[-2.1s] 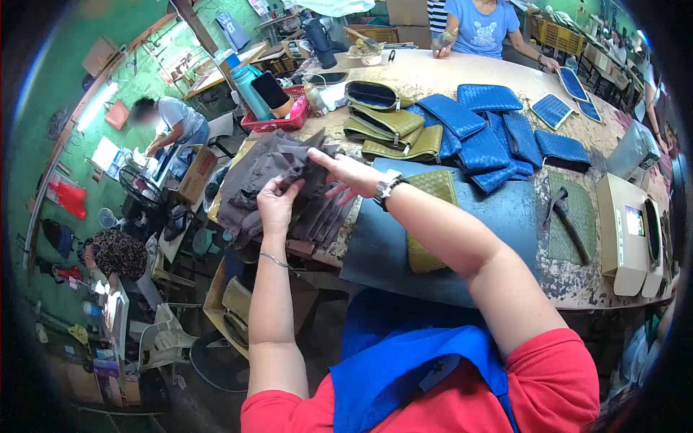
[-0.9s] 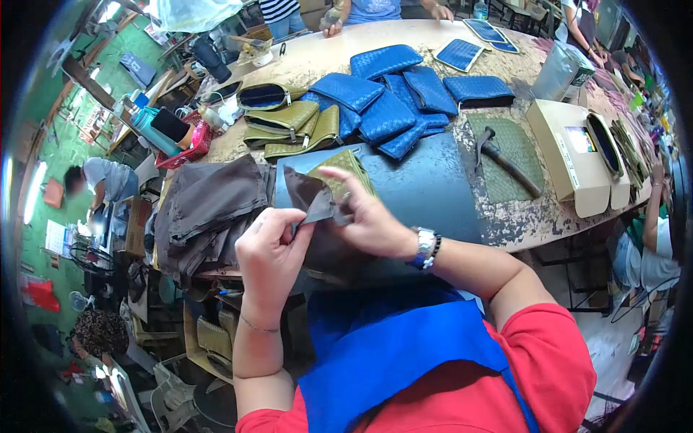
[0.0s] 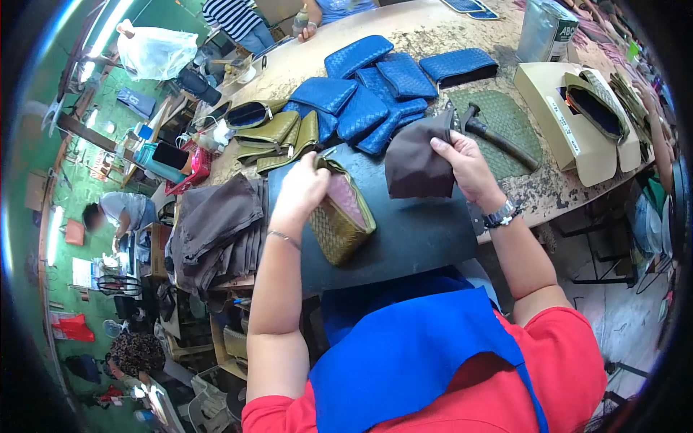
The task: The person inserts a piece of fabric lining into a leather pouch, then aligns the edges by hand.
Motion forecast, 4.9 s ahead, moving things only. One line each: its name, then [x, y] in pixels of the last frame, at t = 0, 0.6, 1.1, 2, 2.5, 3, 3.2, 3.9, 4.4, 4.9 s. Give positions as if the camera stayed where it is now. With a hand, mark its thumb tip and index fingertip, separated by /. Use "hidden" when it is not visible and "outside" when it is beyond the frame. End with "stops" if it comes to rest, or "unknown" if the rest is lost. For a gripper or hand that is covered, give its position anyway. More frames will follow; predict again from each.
dark brown fabric lining: [418, 160] [320, 208] [321, 208] [330, 233] [337, 232] [338, 231] [340, 227] [336, 229] [336, 235] [336, 236]
olive woven leather pouch: [341, 216] [339, 228] [344, 225] [344, 237] [349, 238] [350, 236] [351, 234] [350, 236] [347, 244] [346, 245]
left hand: [322, 168]/[311, 153] [291, 217]/[271, 187] [306, 226]/[297, 215] [305, 225]/[304, 215] [307, 219]/[303, 218] [306, 218]/[301, 218] [306, 216]/[301, 219] [304, 205]/[305, 211] [306, 223]/[302, 228] [305, 220]/[296, 224]
right hand: [434, 141]/[421, 135] [351, 239]/[354, 238] [330, 251]/[333, 245] [319, 208]/[319, 202] [328, 209]/[331, 203] [321, 205]/[321, 202] [322, 205]/[323, 201] [328, 203]/[333, 204] [322, 210]/[322, 207] [318, 209]/[321, 201]

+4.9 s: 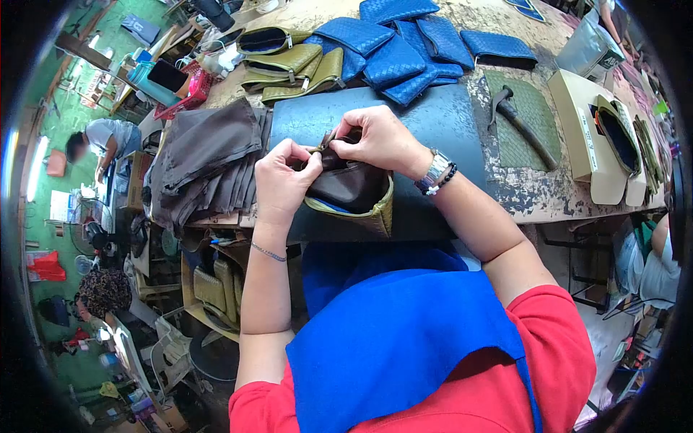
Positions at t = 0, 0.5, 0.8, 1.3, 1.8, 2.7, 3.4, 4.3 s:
dark brown fabric lining: [349, 182] [348, 174] [363, 166] [343, 211] [338, 161] [342, 150] [360, 147] [352, 162]
olive woven leather pouch: [352, 195] [346, 180] [354, 170] [348, 213] [348, 206] [358, 182] [371, 182] [364, 184]
left hand: [316, 158]/[305, 160] [299, 147]/[285, 116] [327, 200]/[295, 160] [303, 169]/[323, 127] [347, 224]/[329, 193] [367, 182]/[343, 174] [374, 182]/[345, 139] [334, 172]/[332, 149]
right hand: [336, 147]/[339, 140] [363, 112]/[359, 95] [407, 147]/[408, 96] [360, 187]/[321, 155] [341, 181]/[346, 175] [344, 161]/[365, 164] [356, 160]/[394, 164] [369, 153]/[367, 146]

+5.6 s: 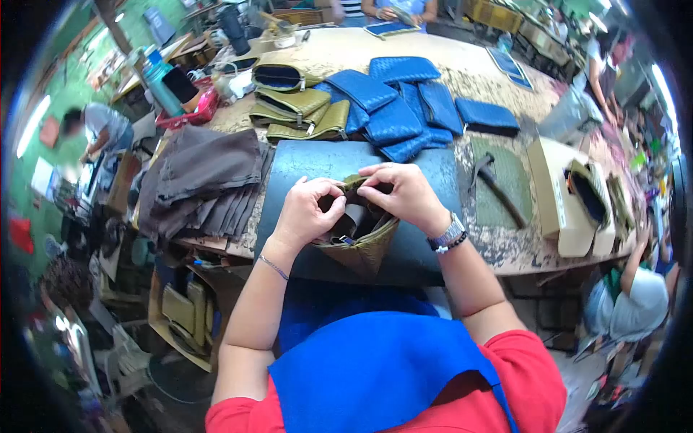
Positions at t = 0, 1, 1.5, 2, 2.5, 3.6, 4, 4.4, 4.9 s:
olive woven leather pouch: [355, 229] [358, 232] [359, 231] [361, 231] [360, 233] [352, 226] [348, 226] [337, 216] [340, 215]
left hand: [343, 200]/[337, 200] [342, 193]/[335, 197] [351, 188]/[349, 183] [355, 190]/[350, 190] [359, 189]/[353, 189] [320, 218]/[325, 191] [317, 198]/[319, 190] [317, 182]/[315, 170] [366, 201]/[363, 196]
right hand: [364, 192]/[365, 185] [361, 189]/[369, 187] [369, 189]/[375, 187] [373, 185]/[383, 185] [371, 188]/[375, 185] [376, 188]/[376, 177] [382, 185]/[380, 177] [378, 195]/[382, 187] [380, 194]/[381, 183]

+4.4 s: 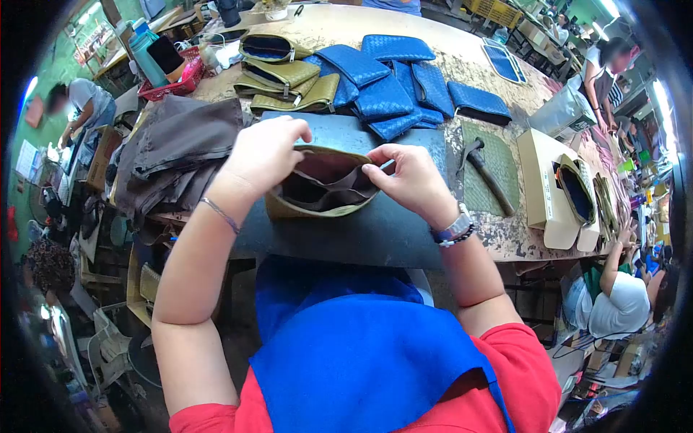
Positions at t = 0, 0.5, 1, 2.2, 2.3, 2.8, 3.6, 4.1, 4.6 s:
dark brown fabric lining: [325, 186] [351, 188] [351, 185] [350, 175] [349, 173] [346, 174] [343, 194] [334, 204] [330, 208]
olive woven leather pouch: [322, 189] [325, 189] [328, 188] [338, 189] [338, 187] [338, 189] [342, 201] [337, 209] [335, 213]
left hand: [302, 152]/[301, 140] [353, 174]/[350, 170] [354, 165]/[349, 164] [343, 157]/[338, 153] [343, 156]/[335, 152] [338, 158]/[333, 153] [342, 170]/[336, 164] [301, 176]/[310, 182] [292, 185]/[305, 188]
right hand: [367, 169]/[370, 161] [369, 168]/[370, 158] [372, 167]/[372, 159] [372, 157]/[373, 153] [371, 155]/[372, 151] [368, 159]/[367, 156] [362, 171]/[363, 170] [370, 180]/[373, 178] [367, 184]/[370, 180]

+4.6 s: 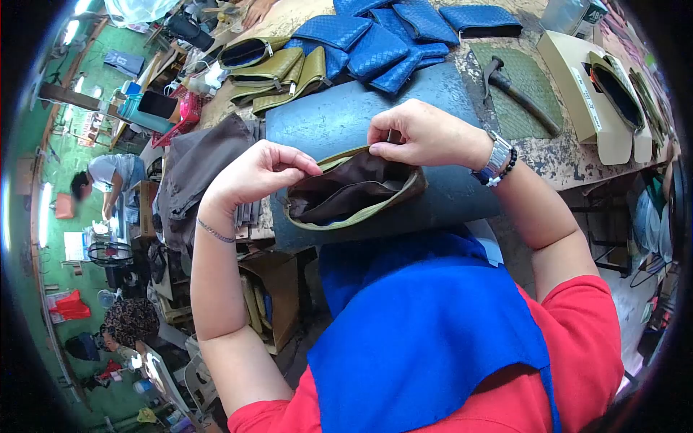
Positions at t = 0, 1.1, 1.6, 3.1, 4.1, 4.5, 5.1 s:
left hand: [301, 179]/[316, 176] [320, 177]/[329, 173] [339, 163]/[340, 152] [346, 162]/[346, 142] [336, 167]/[334, 136] [321, 178]/[320, 151] [312, 179]/[311, 173]

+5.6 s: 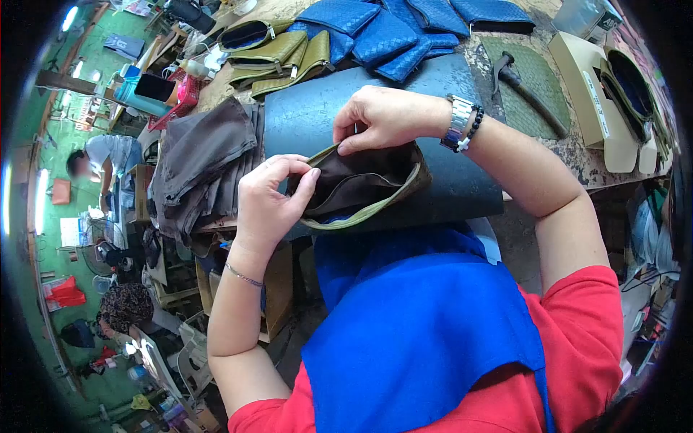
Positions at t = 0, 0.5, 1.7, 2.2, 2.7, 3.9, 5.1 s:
left hand: [313, 173]/[306, 169] [311, 172]/[307, 173] [294, 176]/[289, 156] [298, 176]/[284, 158] [301, 169]/[286, 156] [313, 184]/[309, 182] [312, 175]/[313, 158]
right hand: [343, 153]/[343, 144] [336, 161]/[333, 152] [309, 163]/[310, 152] [306, 180]/[304, 163] [327, 168]/[316, 157] [332, 172]/[323, 158] [342, 157]/[335, 148]

